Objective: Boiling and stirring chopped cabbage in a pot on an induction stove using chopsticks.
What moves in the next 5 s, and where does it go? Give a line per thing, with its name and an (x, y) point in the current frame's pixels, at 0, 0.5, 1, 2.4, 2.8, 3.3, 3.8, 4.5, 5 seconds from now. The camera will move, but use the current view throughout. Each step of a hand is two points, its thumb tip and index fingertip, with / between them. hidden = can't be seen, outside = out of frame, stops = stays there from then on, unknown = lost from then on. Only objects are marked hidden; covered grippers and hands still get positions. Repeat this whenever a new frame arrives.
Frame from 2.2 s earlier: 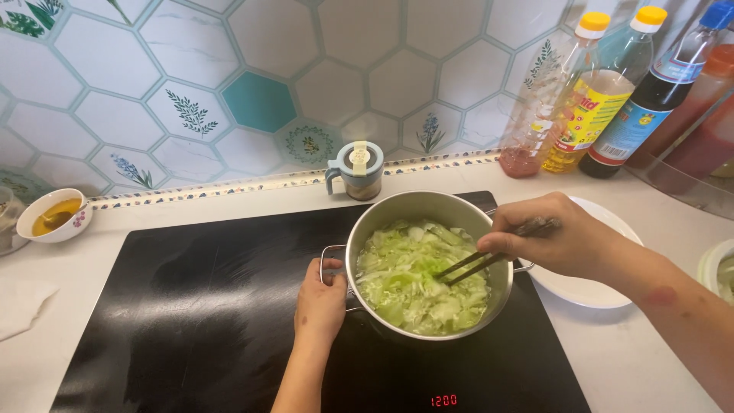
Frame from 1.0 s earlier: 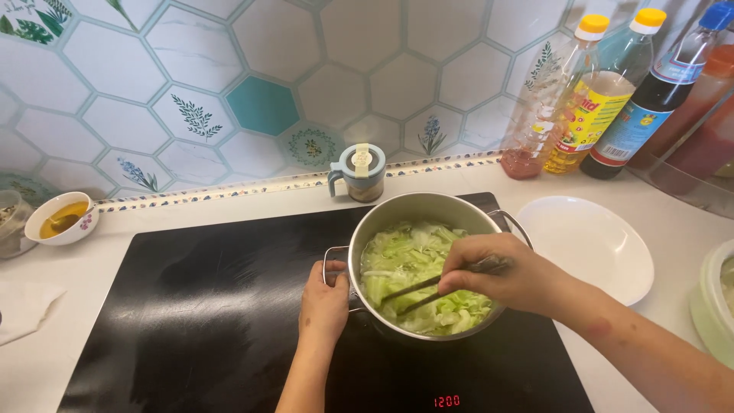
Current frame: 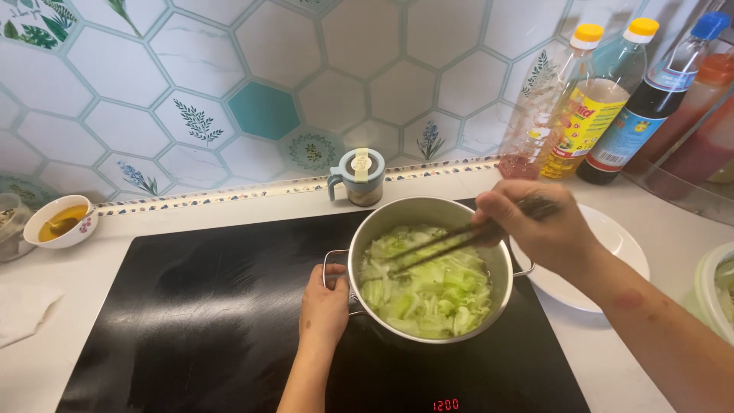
pair of dark wooden chopsticks: (468, 235) (469, 243) (470, 250) (513, 232) (504, 238) (502, 267) (515, 228) (501, 254) (516, 235)
right hand: (487, 200)/(478, 220) (486, 224)/(480, 236) (481, 247)/(481, 247) (534, 194)/(525, 202) (513, 228)/(507, 235) (503, 237)/(509, 250) (497, 190)/(516, 208) (505, 210)/(508, 223) (506, 212)/(515, 220)

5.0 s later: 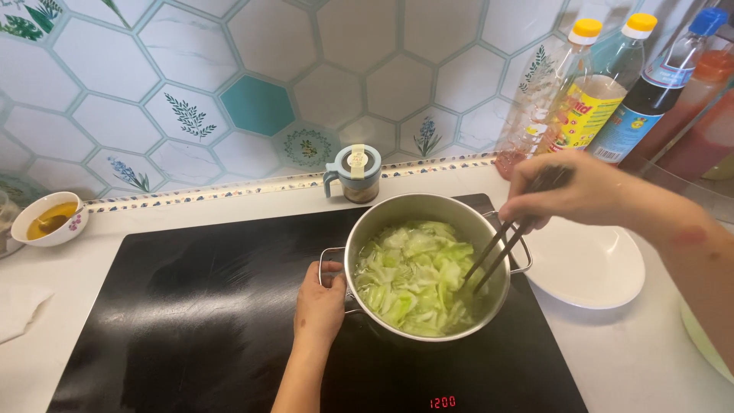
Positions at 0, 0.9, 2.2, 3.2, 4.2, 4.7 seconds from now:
pair of dark wooden chopsticks: (513, 232) (454, 237) (437, 263) (489, 226) (478, 235) (470, 246)
right hand: (503, 208)/(511, 216) (458, 226)/(458, 230) (441, 255)/(446, 257) (489, 224)/(493, 222) (478, 238)/(490, 238) (470, 255)/(478, 251)

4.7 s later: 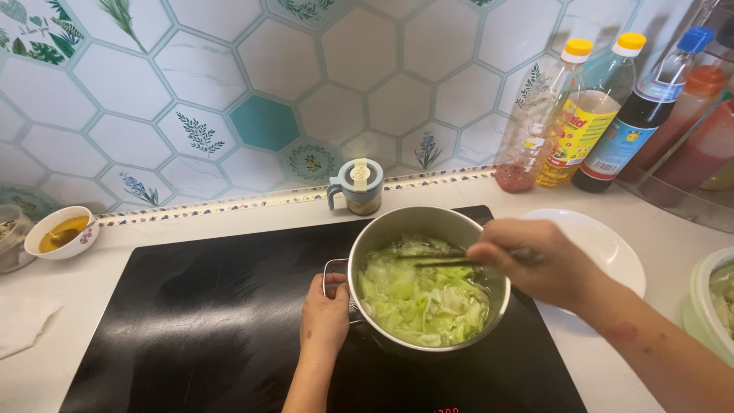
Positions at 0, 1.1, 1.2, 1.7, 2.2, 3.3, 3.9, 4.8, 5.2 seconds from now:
pair of dark wooden chopsticks: (470, 258) (499, 268) (514, 248) (488, 265) (477, 256) (481, 242) (470, 255) (483, 249) (496, 231)
right hand: (470, 267)/(478, 264) (490, 228)/(490, 255) (516, 198)/(510, 226) (488, 266)/(488, 270) (491, 234)/(491, 244) (487, 230)/(482, 233) (482, 247)/(478, 250) (478, 244)/(483, 244) (496, 220)/(498, 228)

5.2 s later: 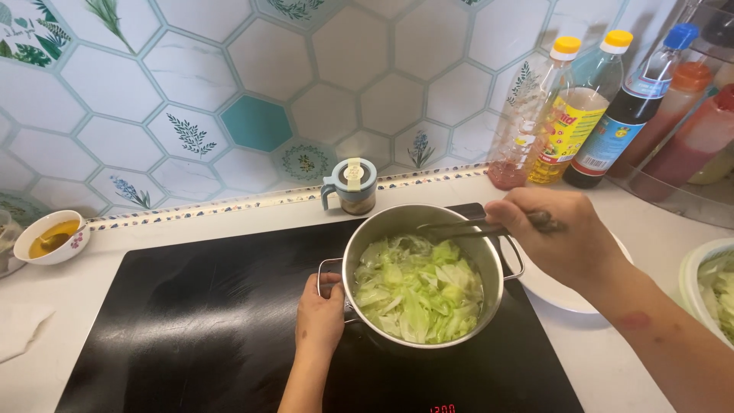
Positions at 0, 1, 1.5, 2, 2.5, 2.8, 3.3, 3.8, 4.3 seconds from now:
pair of dark wooden chopsticks: (489, 227) (491, 241) (489, 262) (465, 283) (487, 244) (461, 274) (479, 242) (438, 276) (444, 267)
right hand: (488, 217)/(490, 225) (493, 222)/(495, 234) (485, 228)/(483, 242) (471, 264)/(475, 274) (500, 209)/(500, 225) (461, 255)/(463, 266) (496, 201)/(495, 222) (442, 271)/(451, 272) (446, 266)/(448, 267)

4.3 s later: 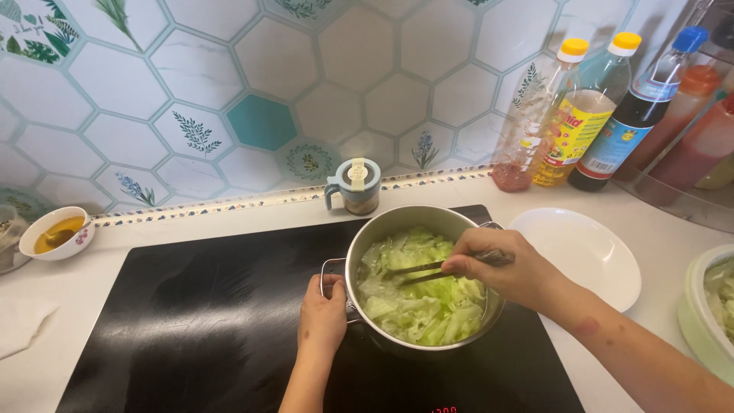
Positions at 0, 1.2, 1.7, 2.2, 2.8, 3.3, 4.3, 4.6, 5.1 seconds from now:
pair of dark wooden chopsticks: (447, 268) (442, 276) (464, 241) (472, 233) (489, 219) (475, 229) (472, 278) (507, 245) (473, 279)
right hand: (450, 267)/(452, 268) (451, 279)/(450, 274) (456, 243)/(456, 240) (480, 217)/(482, 226) (491, 189)/(490, 212) (473, 206)/(471, 223) (474, 271)/(473, 272) (502, 227)/(505, 232) (471, 277)/(479, 273)

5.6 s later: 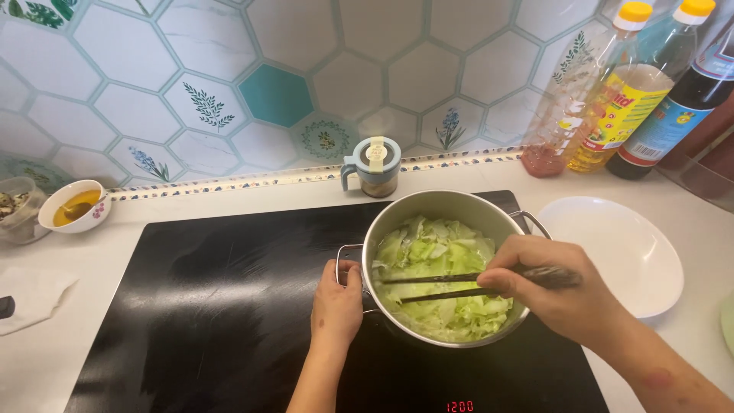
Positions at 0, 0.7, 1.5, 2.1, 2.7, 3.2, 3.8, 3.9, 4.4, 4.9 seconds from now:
pair of dark wooden chopsticks: (479, 283) (453, 284) (484, 262) (504, 245) (504, 222) (502, 239) (527, 256) (540, 242) (518, 256) (515, 242)
right hand: (496, 277)/(497, 277) (458, 289)/(457, 286) (494, 267)/(493, 263) (511, 247)/(512, 244) (496, 202)/(503, 211) (486, 207)/(488, 223) (520, 241)/(524, 249) (533, 223)/(536, 232) (524, 241)/(523, 251) (535, 227)/(528, 235)

